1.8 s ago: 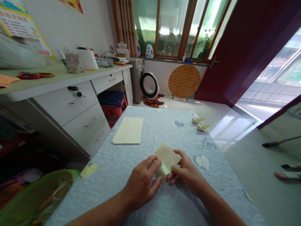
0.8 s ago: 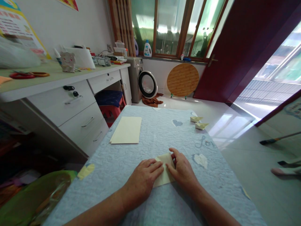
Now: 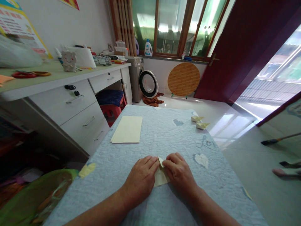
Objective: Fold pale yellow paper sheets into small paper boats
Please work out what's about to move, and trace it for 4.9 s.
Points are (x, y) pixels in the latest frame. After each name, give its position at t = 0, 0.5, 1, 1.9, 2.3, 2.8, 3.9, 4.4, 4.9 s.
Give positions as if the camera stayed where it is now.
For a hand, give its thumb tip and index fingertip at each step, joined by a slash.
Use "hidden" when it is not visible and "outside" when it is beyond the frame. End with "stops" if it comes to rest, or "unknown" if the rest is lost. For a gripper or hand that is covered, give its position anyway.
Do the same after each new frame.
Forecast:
right hand: (164, 164)/(163, 169) (161, 169)/(162, 174) (161, 169)/(161, 174) (162, 170)/(162, 172) (162, 170)/(162, 173) (162, 171)/(162, 174) (163, 174)/(163, 178) (165, 173)/(163, 179) (179, 176)/(177, 185)

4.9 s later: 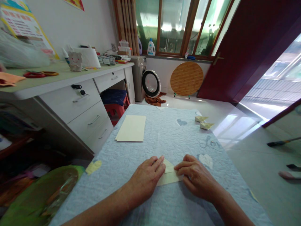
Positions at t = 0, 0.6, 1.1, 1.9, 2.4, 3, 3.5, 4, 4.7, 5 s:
folded pale yellow paper: (168, 173) (168, 173) (163, 177) (168, 158) (166, 160) stops
left hand: (157, 173)/(165, 167) (156, 171)/(166, 168) (160, 161)/(165, 158) (161, 159)/(160, 159) (159, 173)/(162, 168) (159, 168)/(159, 171) stops
right hand: (184, 175)/(181, 185) (178, 164)/(179, 166) (175, 164)/(176, 167) (176, 160)/(175, 156) (173, 169)/(173, 171) (171, 166)/(173, 172) (171, 165)/(172, 172) stops

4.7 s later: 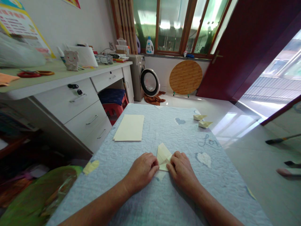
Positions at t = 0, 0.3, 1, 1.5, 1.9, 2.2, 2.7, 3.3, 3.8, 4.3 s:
left hand: (157, 167)/(157, 170) (157, 167)/(157, 169) (161, 168)/(166, 165) (161, 170)/(164, 170) (162, 173)/(164, 173) (161, 173)/(164, 171) (159, 172)/(164, 173) (156, 169)/(164, 169) (157, 169)/(163, 160) (157, 168)/(162, 159)
right hand: (169, 164)/(170, 169) (169, 164)/(170, 169) (169, 164)/(170, 168) (170, 163)/(170, 167) (170, 162)/(170, 167) (166, 166)/(169, 166) (176, 167)/(174, 160) (166, 170)/(165, 173) stops

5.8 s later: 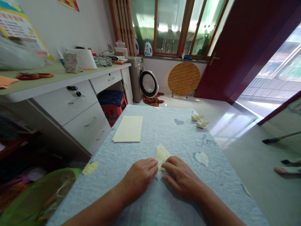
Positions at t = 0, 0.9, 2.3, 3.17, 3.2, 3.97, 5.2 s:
folded pale yellow paper: (162, 158) (161, 158) (160, 164) (164, 157) (164, 157) (162, 163) (163, 163)
left hand: (154, 171)/(161, 169) (156, 167)/(157, 163) (158, 155)/(154, 151) (159, 170)/(161, 153) (159, 170)/(161, 153) (159, 174)/(162, 164) (159, 173)/(163, 165)
right hand: (164, 176)/(161, 174) (169, 164)/(165, 161) (167, 162)/(170, 157) (174, 156)/(174, 157) (174, 156)/(175, 157) (170, 177)/(165, 170) (171, 171)/(167, 172)

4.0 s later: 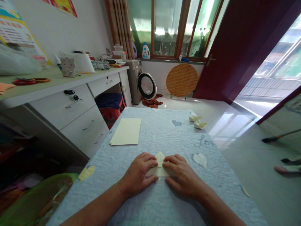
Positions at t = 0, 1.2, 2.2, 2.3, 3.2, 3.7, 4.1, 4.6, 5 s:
left hand: (157, 177)/(159, 167) (157, 176)/(161, 167) (157, 177)/(162, 166) (156, 181)/(162, 167) (152, 170)/(158, 169) (159, 180)/(161, 168) (156, 168)/(159, 171) (154, 165)/(151, 171) (152, 164)/(149, 168)
right hand: (167, 180)/(163, 172) (169, 173)/(164, 175) (173, 174)/(163, 173) (172, 176)/(164, 173) (167, 176)/(165, 171) (169, 169)/(165, 173) (167, 168)/(166, 173) (168, 166)/(168, 171) (171, 162)/(172, 167)

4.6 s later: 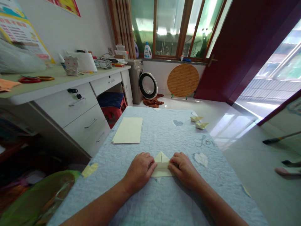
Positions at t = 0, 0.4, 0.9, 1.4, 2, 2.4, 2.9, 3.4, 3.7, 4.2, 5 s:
folded pale yellow paper: (162, 165) (162, 166) (162, 165) (163, 165) (160, 165) (162, 166) (163, 165) (163, 165) (162, 162) (166, 158) (164, 166)
left hand: (155, 164)/(153, 169) (153, 162)/(151, 166) (152, 162)/(150, 165) (158, 172)/(161, 171) (150, 174)/(152, 175) (144, 176)/(148, 177) (144, 170)/(147, 176) (157, 169)/(159, 153) (156, 162)/(160, 155) (165, 168)/(164, 157) (156, 173)/(158, 177)
right hand: (170, 165)/(170, 169) (173, 161)/(173, 166) (173, 161)/(175, 167) (173, 164)/(167, 163) (170, 174)/(164, 175) (181, 173)/(173, 174) (178, 164)/(180, 168) (173, 166)/(174, 165) (171, 162)/(174, 160) (169, 163)/(166, 160) (176, 173)/(170, 171)

